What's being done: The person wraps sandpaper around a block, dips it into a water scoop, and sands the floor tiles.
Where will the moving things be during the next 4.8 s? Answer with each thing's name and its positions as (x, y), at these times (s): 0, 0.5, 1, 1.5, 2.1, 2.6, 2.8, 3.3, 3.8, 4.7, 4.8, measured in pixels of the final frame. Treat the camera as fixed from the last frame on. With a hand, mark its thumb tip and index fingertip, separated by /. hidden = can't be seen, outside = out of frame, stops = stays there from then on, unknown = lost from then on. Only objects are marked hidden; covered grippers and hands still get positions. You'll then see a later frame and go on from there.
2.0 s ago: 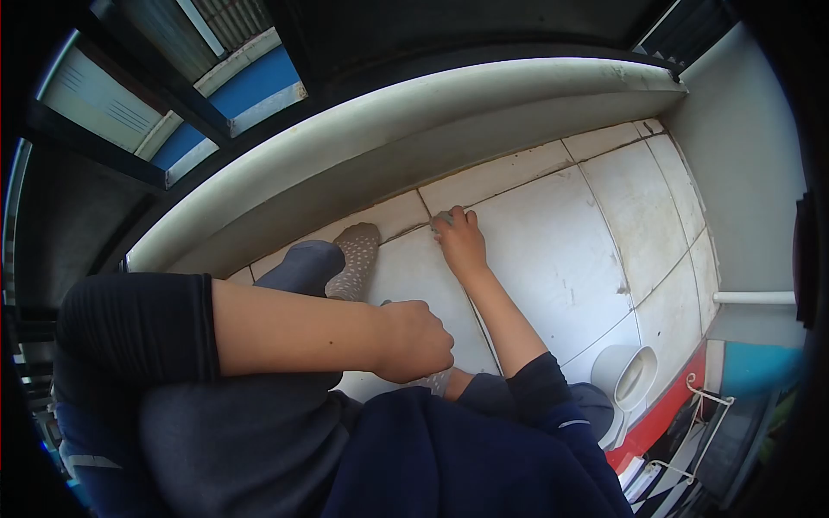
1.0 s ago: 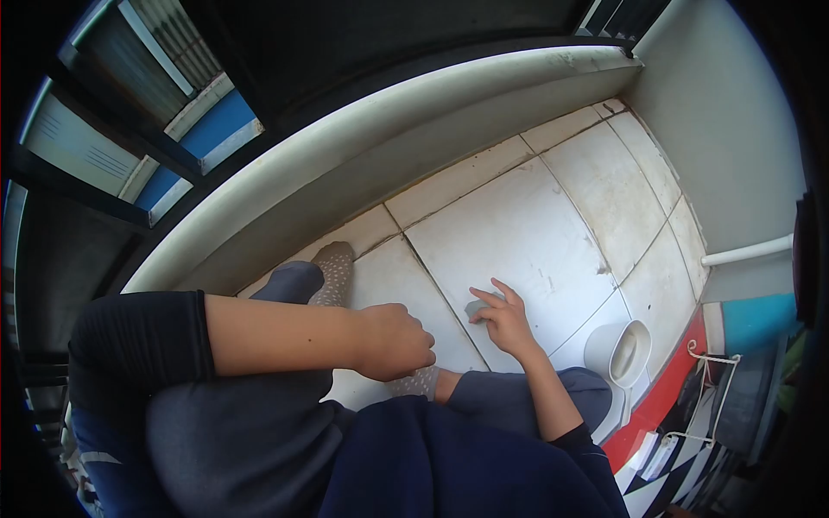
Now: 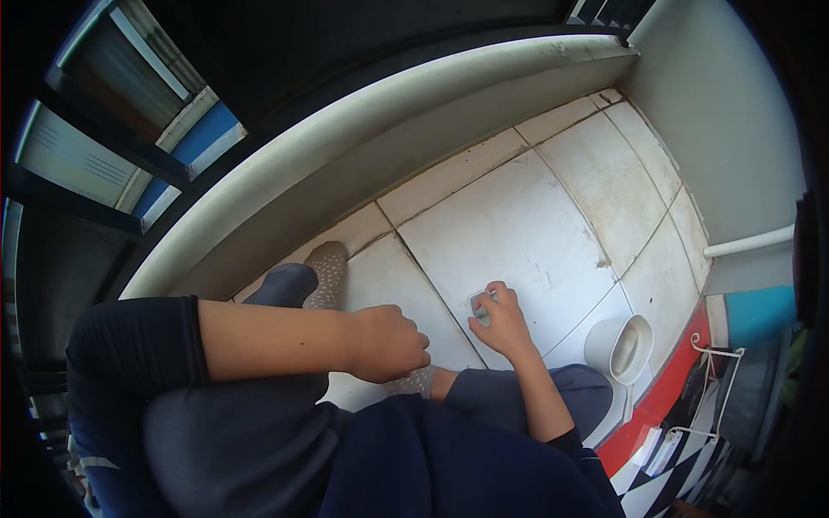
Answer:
sanding block wrapped in grey sandpaper: (482, 304) (478, 308) (441, 276) (458, 293) (437, 277) (442, 287) (433, 276) (428, 269) (429, 269) (438, 280) (432, 271)
right hand: (479, 313)/(479, 304) (473, 318)/(478, 296) (432, 284)/(439, 263) (449, 299)/(452, 278) (435, 285)/(431, 264) (444, 294)/(432, 278) (436, 282)/(424, 268) (433, 275)/(420, 261) (436, 279)/(422, 263) (443, 291)/(429, 274) (437, 283)/(424, 265)

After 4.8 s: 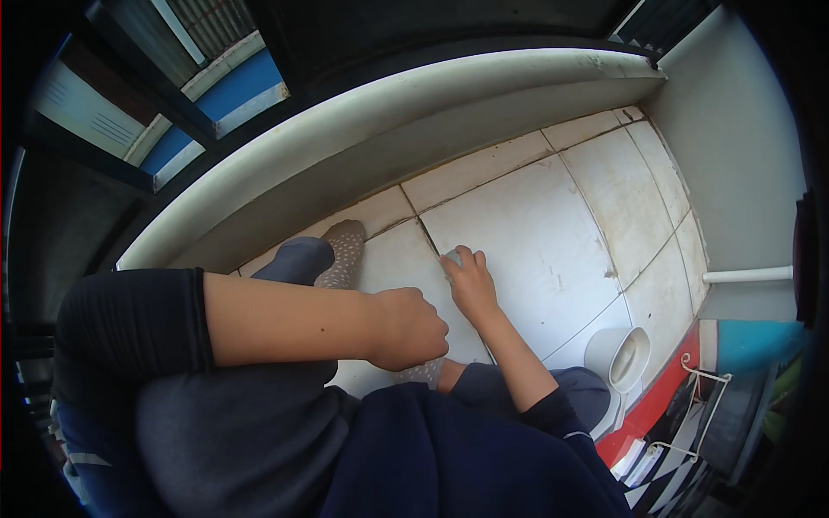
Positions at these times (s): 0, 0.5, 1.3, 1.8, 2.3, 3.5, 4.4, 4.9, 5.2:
sanding block wrapped in grey sandpaper: (452, 262) (458, 274) (482, 316) (483, 322) (487, 332) (465, 282) (479, 306) (468, 279) (452, 246)
right hand: (455, 274)/(444, 255) (462, 288)/(452, 269) (482, 325)/(471, 310) (485, 333)/(475, 318) (490, 340)/(478, 325) (469, 296)/(460, 280) (478, 314)/(470, 298) (467, 292)/(462, 274) (449, 257)/(445, 238)

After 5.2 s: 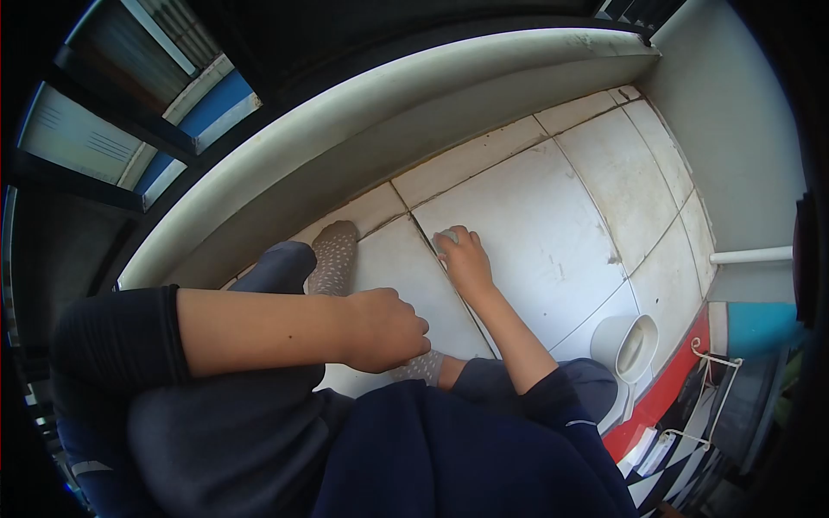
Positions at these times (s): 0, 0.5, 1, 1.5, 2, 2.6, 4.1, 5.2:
sanding block wrapped in grey sandpaper: (446, 241) (447, 246) (455, 254) (458, 265) (457, 265) (446, 251) (431, 232) (425, 216)
right hand: (444, 252)/(438, 233) (447, 256)/(438, 241) (453, 265)/(446, 248) (458, 274)/(450, 255) (455, 274)/(448, 257) (446, 263)/(438, 247) (433, 246)/(425, 231) (426, 231)/(417, 214)

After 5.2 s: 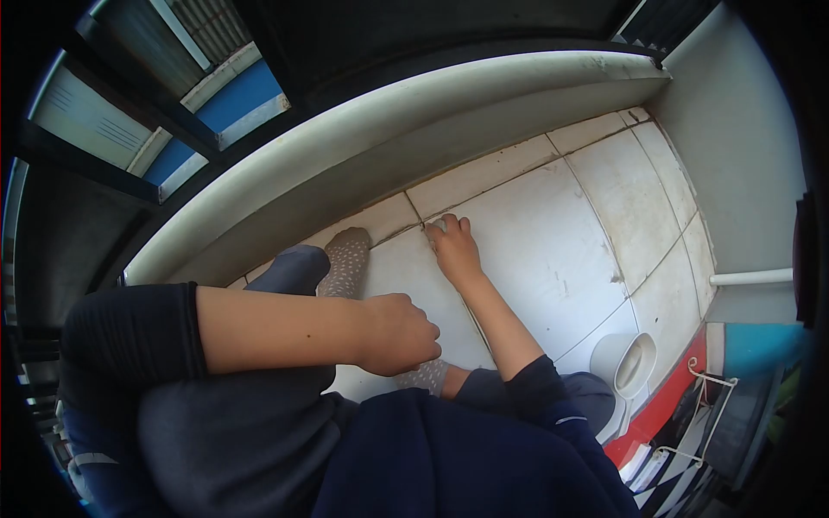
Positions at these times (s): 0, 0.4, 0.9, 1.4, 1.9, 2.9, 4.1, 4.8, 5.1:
sanding block wrapped in grey sandpaper: (438, 228) (433, 221) (434, 220) (433, 219) (438, 234) (461, 275) (646, 327) (665, 367) (665, 365)
left hand: (411, 363)/(406, 350) (415, 365)/(411, 352) (414, 368)/(410, 355) (411, 370)/(407, 357) (413, 369)/(408, 356) (421, 377)/(419, 362) (459, 365)/(465, 352) (447, 356)/(450, 346) (449, 354)/(452, 344)
right hand: (438, 242)/(431, 226) (433, 233)/(426, 217) (432, 229)/(424, 216) (431, 234)/(425, 218) (439, 246)/(432, 233) (462, 287)/(455, 273) (659, 346)/(658, 306) (662, 390)/(682, 351) (655, 384)/(673, 351)

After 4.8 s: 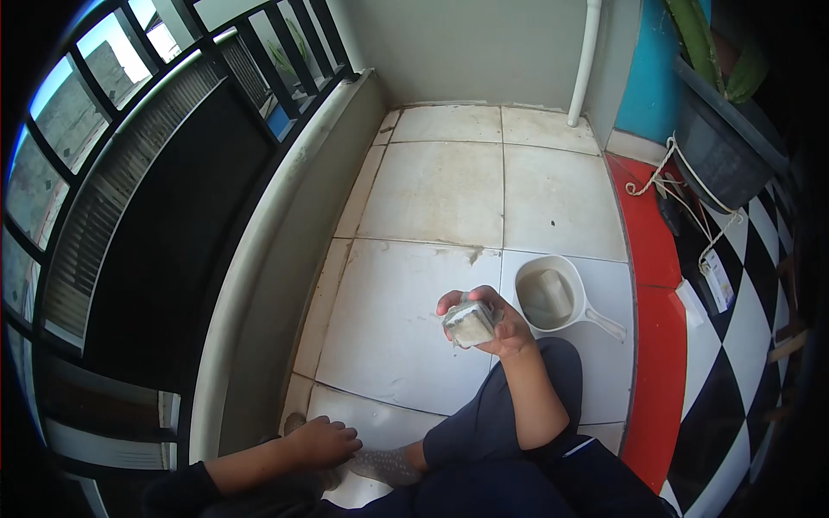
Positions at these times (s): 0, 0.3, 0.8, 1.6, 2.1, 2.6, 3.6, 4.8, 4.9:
sanding block wrapped in grey sandpaper: (469, 322) (476, 316) (540, 294) (539, 297) (543, 287) (544, 291) (390, 384) (325, 329) (319, 347)
left hand: (350, 454)/(347, 447) (351, 452)/(349, 445) (347, 452)/(348, 446) (349, 454)/(351, 445) (349, 455)/(348, 445) (348, 454)/(347, 446) (339, 456)/(341, 449) (327, 468)/(327, 460) (327, 467)/(327, 459)
right hand: (504, 332)/(472, 289) (490, 337)/(471, 298) (538, 306)/(533, 283) (536, 308)/(533, 287) (532, 297)/(536, 276) (537, 299)/(541, 278) (395, 397)/(379, 388) (329, 340)/(314, 335) (326, 355)/(310, 352)

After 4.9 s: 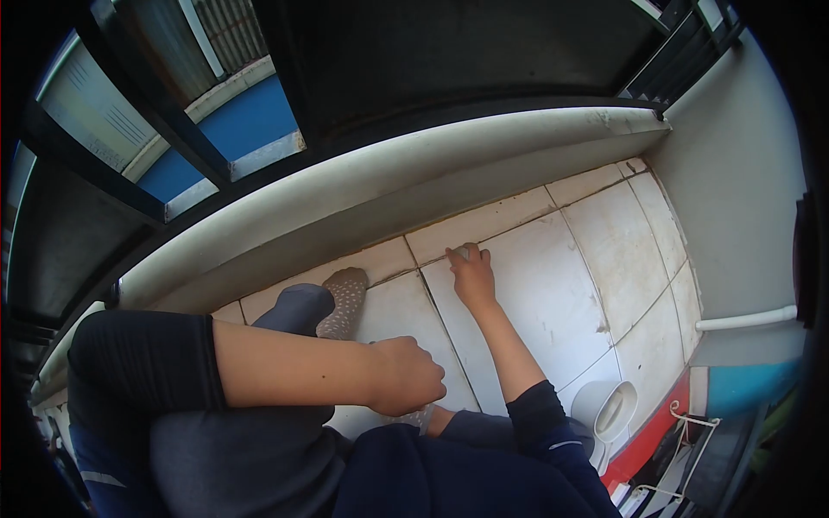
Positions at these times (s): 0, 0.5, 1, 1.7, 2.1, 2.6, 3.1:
sanding block wrapped in grey sandpaper: (462, 254) (469, 247) (442, 259) (459, 250) (470, 245) (449, 255) (486, 241)
right hand: (459, 265)/(450, 247) (455, 261)/(446, 243) (442, 269)/(431, 254) (454, 263)/(445, 245) (461, 260)/(452, 242) (453, 270)/(437, 254) (485, 252)/(476, 234)

